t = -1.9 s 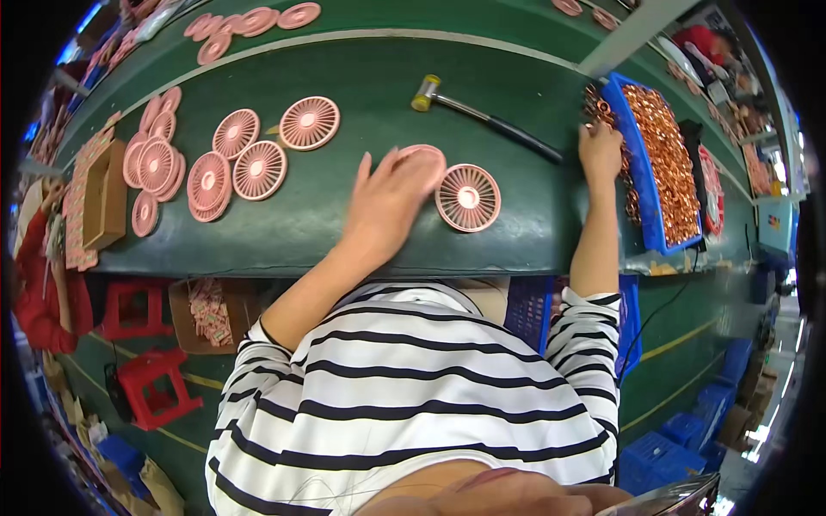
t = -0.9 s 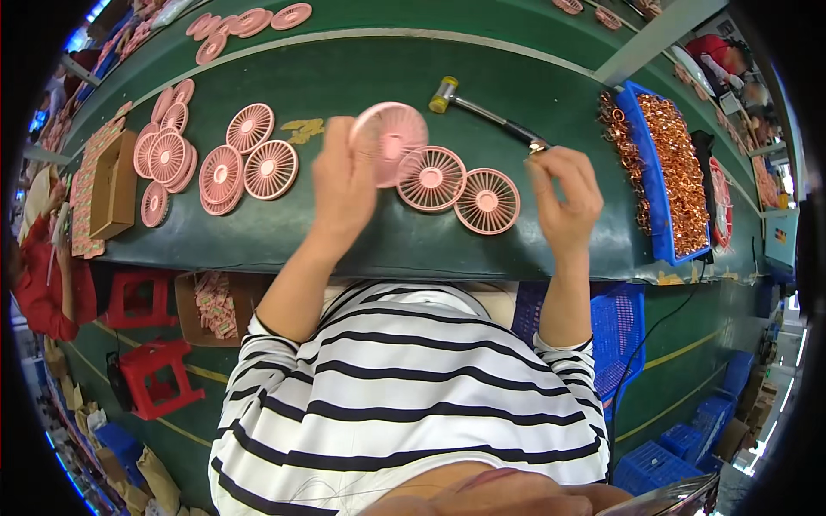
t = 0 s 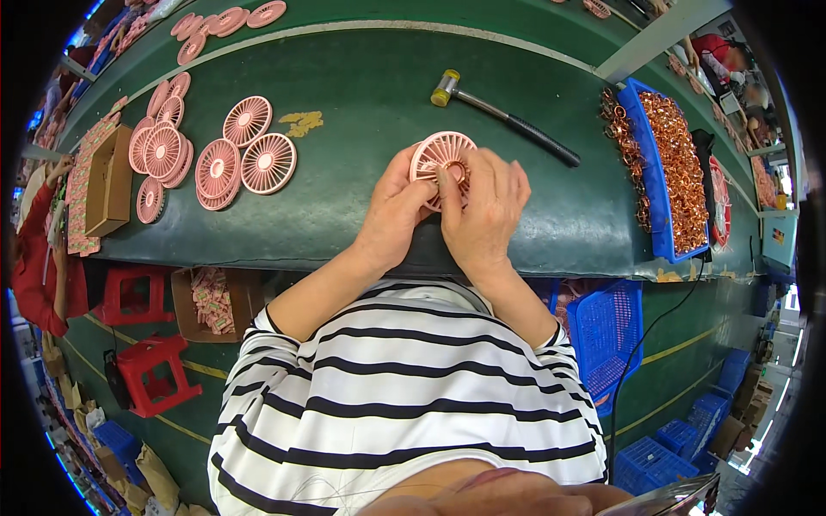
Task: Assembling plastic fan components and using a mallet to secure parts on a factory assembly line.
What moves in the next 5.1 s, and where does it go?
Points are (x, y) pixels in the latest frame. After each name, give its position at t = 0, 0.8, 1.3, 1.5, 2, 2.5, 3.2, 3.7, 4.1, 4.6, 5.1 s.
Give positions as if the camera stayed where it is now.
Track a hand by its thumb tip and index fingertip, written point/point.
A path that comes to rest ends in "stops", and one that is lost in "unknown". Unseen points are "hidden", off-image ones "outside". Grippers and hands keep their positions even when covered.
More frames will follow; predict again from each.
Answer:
round pink fan grille: (445, 170) (410, 151) stops
round pink fan grille: (268, 164) (268, 164) (268, 164) (272, 164) (295, 182) (390, 183) (423, 207) (428, 210) (430, 203) (425, 198) (433, 222)
small copper-colored ring: hidden hidden hidden (596, 140) (521, 166) (405, 181) (428, 209) (435, 212) (443, 201) (433, 197) (440, 225)
left hand: (432, 176)/(442, 148) (418, 179)/(423, 144) (292, 168)/(259, 138) (294, 175)/(257, 138) (309, 169)/(279, 163) (377, 179)/(376, 177) (415, 212)/(413, 167) (421, 198)/(427, 171) (414, 188)/(422, 167) (412, 205)/(413, 173) (428, 217)/(427, 176)
right hand: (448, 171)/(461, 161) (615, 152)/(622, 160) (609, 156)/(613, 163) (594, 144)/(597, 147) (513, 181)/(524, 179) (403, 201)/(410, 191) (429, 212)/(412, 180) (446, 228)/(441, 213) (433, 217)/(444, 211) (425, 212)/(434, 210) (442, 242)/(435, 201)

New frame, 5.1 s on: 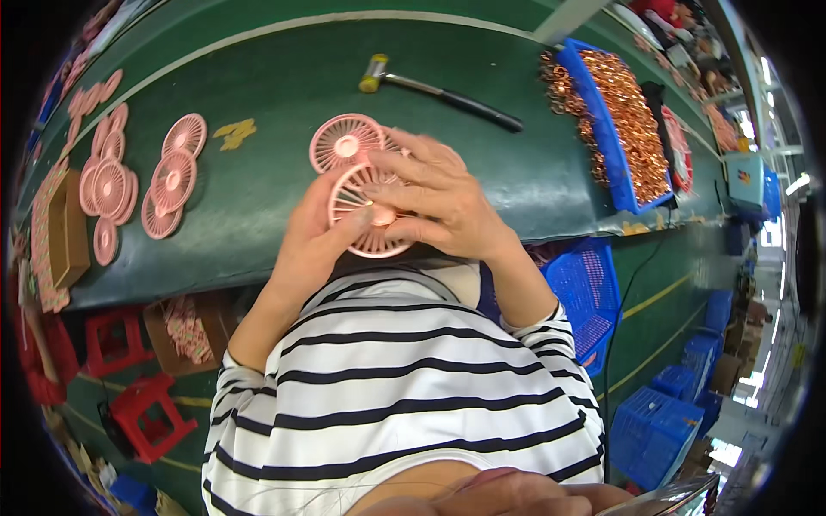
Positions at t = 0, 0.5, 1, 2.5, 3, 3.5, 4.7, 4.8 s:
round pink fan grille: (373, 210) (298, 160) (290, 160) stops
round pink fan grille: (173, 179) (173, 179) (174, 175) (350, 165) (362, 174) (251, 159) (244, 170) (244, 170)
round pink fan grille: (183, 138) (183, 138) (183, 138) (183, 138) (183, 138) (183, 138) (192, 137) (227, 132)
small copper-colored ring: hidden hidden (517, 115) (374, 160) hidden hidden hidden hidden
small copper-colored ring: hidden hidden hidden hidden hidden hidden (464, 133) (440, 147)
left hand: (368, 207)/(363, 164) (314, 173)/(291, 135) (196, 187)/(171, 159) (338, 169)/(340, 140) (348, 181)/(353, 143) (258, 163)/(241, 139) (199, 129)/(185, 133) (231, 133)/(222, 131)
right hand: (387, 229)/(373, 189) (584, 125)/(588, 132) (511, 125)/(515, 119) (365, 175)/(377, 170) (364, 185)/(364, 160) (541, 127)/(558, 117) (455, 152)/(462, 142) (434, 164)/(441, 154)

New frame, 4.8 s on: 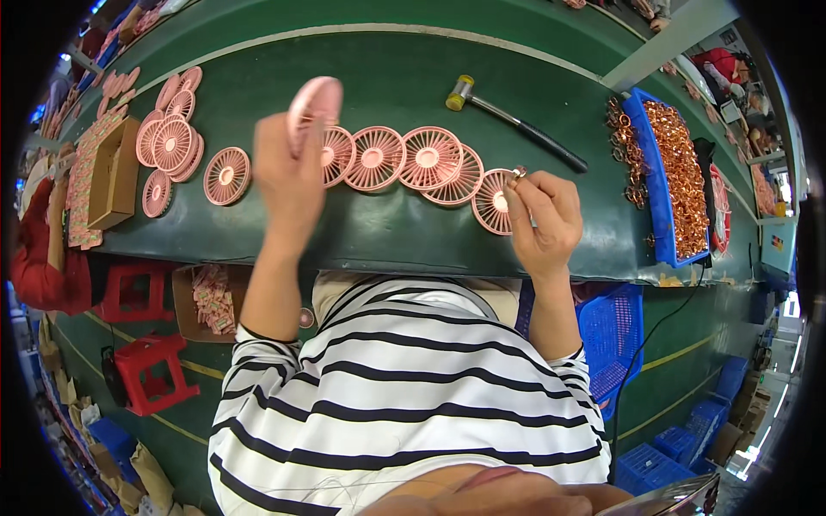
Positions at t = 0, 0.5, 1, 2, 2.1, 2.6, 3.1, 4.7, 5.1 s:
round pink fan grille: (314, 117) (442, 170) (449, 201) (560, 200) (560, 194) stops
round pink fan grille: (227, 175) (227, 175) (227, 175) (227, 175) (227, 175) (226, 171) (378, 153) (274, 149) (276, 156)
small copper-colored ring: (516, 174) (451, 174) (447, 204) hidden hidden hidden hidden hidden hidden
left hand: (319, 120)/(308, 115) (423, 176)/(429, 158) (437, 201)/(447, 160) (554, 239)/(574, 216) (553, 236)/(571, 210) (251, 177)/(224, 158) (344, 142)/(368, 137) (277, 151)/(268, 132) (227, 133)/(178, 132)
right hand: (507, 189)/(516, 181) (446, 193)/(457, 187) (449, 211)/(449, 186) (634, 177)/(637, 188) (633, 177)/(637, 187) (620, 168)/(621, 167) (464, 198)/(472, 191) (610, 163)/(622, 166) (603, 167)/(603, 174)

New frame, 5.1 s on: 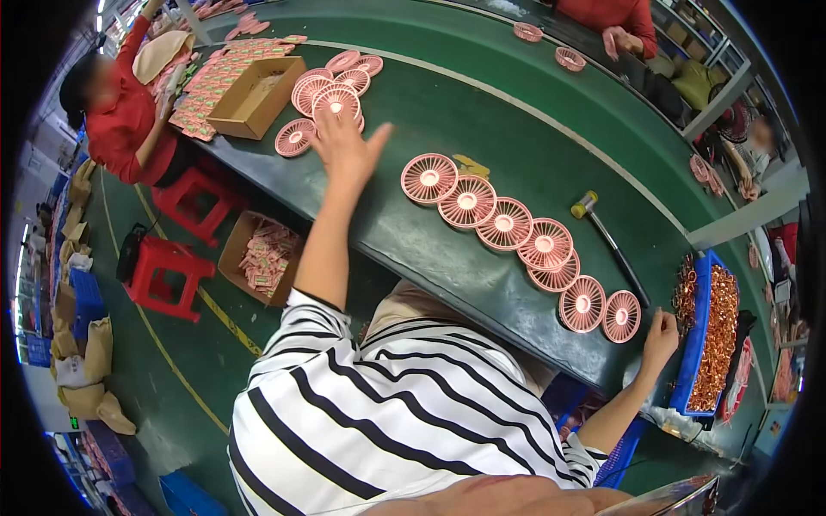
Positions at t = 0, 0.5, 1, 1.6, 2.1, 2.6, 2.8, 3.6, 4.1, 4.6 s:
round pink fan grille: (337, 107) (346, 102) (553, 256) (565, 273) (555, 296) (545, 307) (542, 321) (555, 297) (553, 292) (560, 294)
small copper-colored ring: hidden (612, 285) (573, 294) (568, 279) (555, 303) (544, 308) (540, 324) (560, 305) (558, 296) (562, 297)
left hand: (388, 129)/(348, 100) (348, 106)/(340, 86) (529, 228)/(543, 230) (549, 280)/(551, 260) (542, 302)/(556, 272) (544, 289)/(555, 280) (544, 299)/(557, 294) (549, 284)/(557, 273) (538, 301)/(541, 282) (545, 296)/(563, 265)
right hand: (659, 310)/(657, 315) (606, 296)/(612, 295) (561, 301)/(577, 300) (561, 278)/(576, 273) (554, 303)/(567, 272) (532, 316)/(550, 301) (526, 331)/(539, 312) (548, 311)/(559, 315) (549, 296)/(556, 303) (551, 304)/(566, 296)

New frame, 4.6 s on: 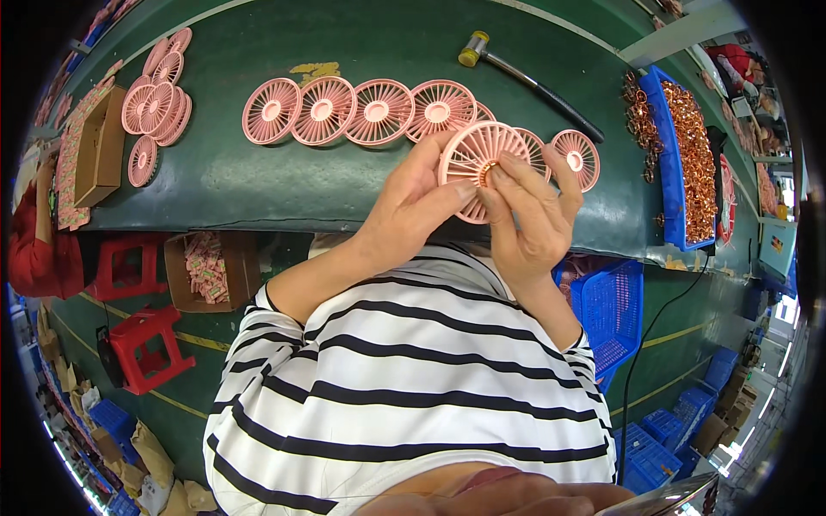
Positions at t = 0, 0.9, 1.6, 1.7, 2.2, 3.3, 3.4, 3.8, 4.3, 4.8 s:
yellow-headed mallet with black grip: (534, 85) (534, 85) (534, 85) (534, 85) (534, 85) (534, 85) (534, 85) (534, 85) (537, 86) (601, 112)
round pink fan grille: (484, 172) (378, 106) (230, 119) stops
round pink fan grille: (156, 108) (156, 108) (156, 108) (157, 113) (151, 98) (513, 151) (515, 151) (518, 196) (467, 55) (393, 35)
small copper-colored ring: hidden hidden hidden hidden (626, 160) (510, 155) (512, 154) hidden hidden hidden
left hand: (465, 182)/(474, 133) (375, 118)/(362, 80) (189, 118)/(165, 114) (177, 111)/(148, 114) (160, 94)/(133, 90) (487, 157)/(484, 131) (486, 154)/(484, 125) (513, 184)/(513, 157) (453, 68)/(462, 32) (413, 59)/(413, 29)
right hand: (480, 186)/(493, 170) (573, 164)/(583, 141) (646, 157)/(646, 167) (648, 160)/(651, 172) (620, 161)/(621, 162) (500, 170)/(513, 169) (507, 166)/(525, 159) (496, 211)/(508, 179) (553, 101)/(563, 84) (610, 147)/(608, 145)

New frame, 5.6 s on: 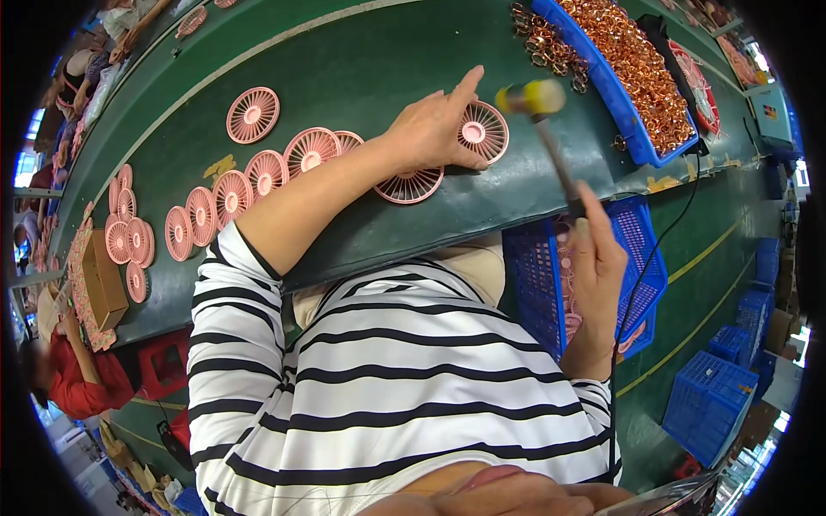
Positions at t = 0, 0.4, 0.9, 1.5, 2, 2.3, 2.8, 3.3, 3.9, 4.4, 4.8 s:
yellow-headed mallet with black grip: (564, 181) (547, 178) (492, 213) (485, 228) (520, 168) (533, 186) (494, 179) (434, 208) (416, 228) (415, 143) (383, 146)
round pink fan grille: (409, 173) (409, 173) (415, 169) (442, 83) stops
round pink fan grille: (341, 152) (341, 152) (341, 152) (341, 152) (341, 152) (341, 152) (341, 152) (352, 165) (380, 92) stops
round pink fan grille: (312, 159) (312, 159) (312, 159) (312, 159) (391, 145) (426, 149) (430, 144) (430, 144) (430, 144) (430, 144) (458, 137)
round pink fan grille: (475, 133) (507, 104) stops
round pink fan grille: (253, 115) (253, 115) (253, 115) (253, 115) (253, 115) (253, 115) (253, 115) (253, 115) (260, 112) (323, 128) (322, 130)
left hand: (481, 168)/(478, 71) (457, 177)/(460, 72) (421, 206)/(426, 102) (345, 199)/(352, 97) (397, 182)/(398, 93) (430, 184)/(435, 89) (384, 191)/(388, 91) (357, 203)/(338, 103) (287, 131)/(254, 73) (346, 160)/(326, 71) (347, 158)/(309, 69)
right hand: (575, 225)/(578, 191) (560, 215)/(559, 182) (518, 242)/(509, 210) (513, 257)/(503, 227) (540, 195)/(537, 172) (540, 226)/(539, 192) (516, 205)/(512, 179) (463, 224)/(450, 190) (444, 234)/(435, 216) (438, 182)/(432, 152) (409, 165)/(407, 141)

